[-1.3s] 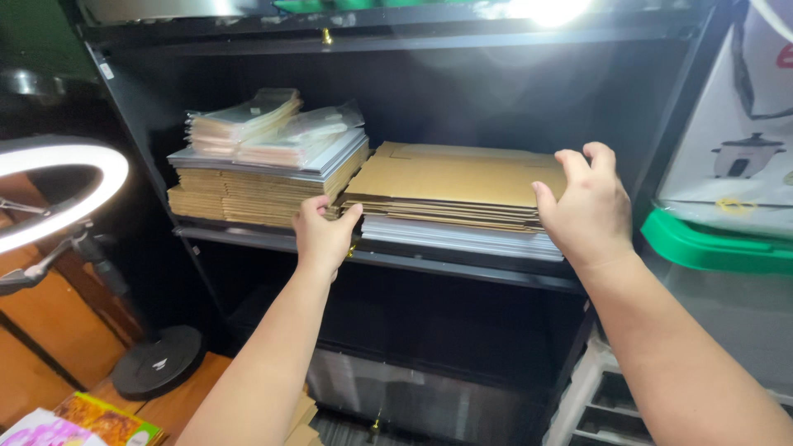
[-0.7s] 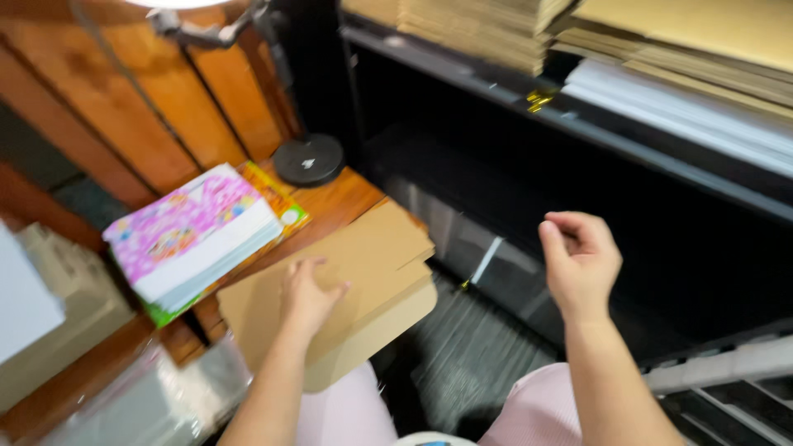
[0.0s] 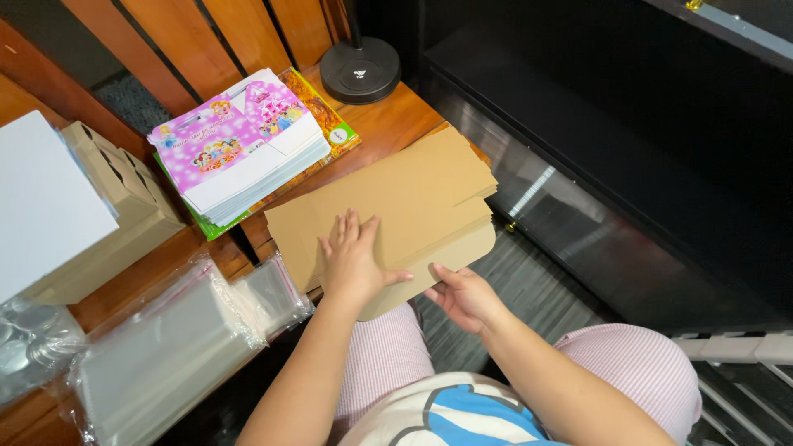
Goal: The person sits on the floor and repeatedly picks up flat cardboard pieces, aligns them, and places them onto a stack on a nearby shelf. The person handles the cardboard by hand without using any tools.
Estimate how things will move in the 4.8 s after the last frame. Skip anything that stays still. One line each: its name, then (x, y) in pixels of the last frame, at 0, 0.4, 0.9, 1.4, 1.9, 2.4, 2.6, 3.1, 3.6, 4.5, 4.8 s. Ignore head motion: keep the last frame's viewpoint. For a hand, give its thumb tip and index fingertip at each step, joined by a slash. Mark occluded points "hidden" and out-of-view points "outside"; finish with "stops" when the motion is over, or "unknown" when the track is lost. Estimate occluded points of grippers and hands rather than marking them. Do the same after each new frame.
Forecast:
stack of flat brown cardboard box blanks: (384, 223) (392, 224) (409, 218) (396, 168) (392, 168) (400, 177) (399, 176) (411, 179) (422, 184) (383, 197) (383, 197)
left hand: (415, 287)/(377, 226) (429, 283)/(385, 223) (389, 245)/(385, 218) (280, 168)/(292, 172) (311, 180)/(318, 182) (326, 193)/(313, 184) (323, 200)/(296, 176) (329, 221)/(294, 187) (336, 218)/(296, 184) (444, 209)/(431, 177) (492, 156)/(475, 149)
right hand: (435, 271)/(429, 265) (435, 268)/(427, 257) (462, 263)/(448, 258) (559, 134)/(552, 121) (518, 118)/(515, 112) (514, 156)/(533, 144) (522, 168)/(539, 162) (552, 215)/(556, 209) (550, 231)/(554, 225) (555, 207)/(563, 200) (547, 169)/(550, 152)

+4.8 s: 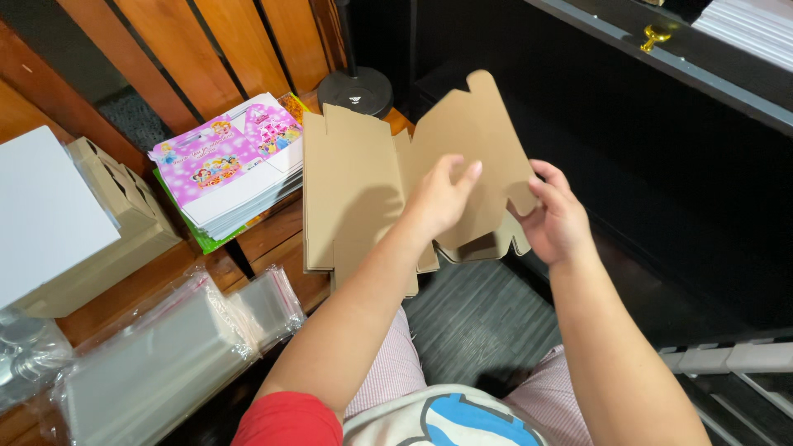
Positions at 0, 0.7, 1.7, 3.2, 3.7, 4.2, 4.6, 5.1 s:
single brown cardboard box blank: (421, 180) (351, 192) (393, 208) outside outside outside outside outside
left hand: (479, 174)/(463, 169) (294, 183)/(329, 200) (301, 212)/(306, 187) outside outside outside outside outside
right hand: (529, 186)/(531, 171) (394, 240)/(387, 225) (449, 197)/(444, 188) unknown

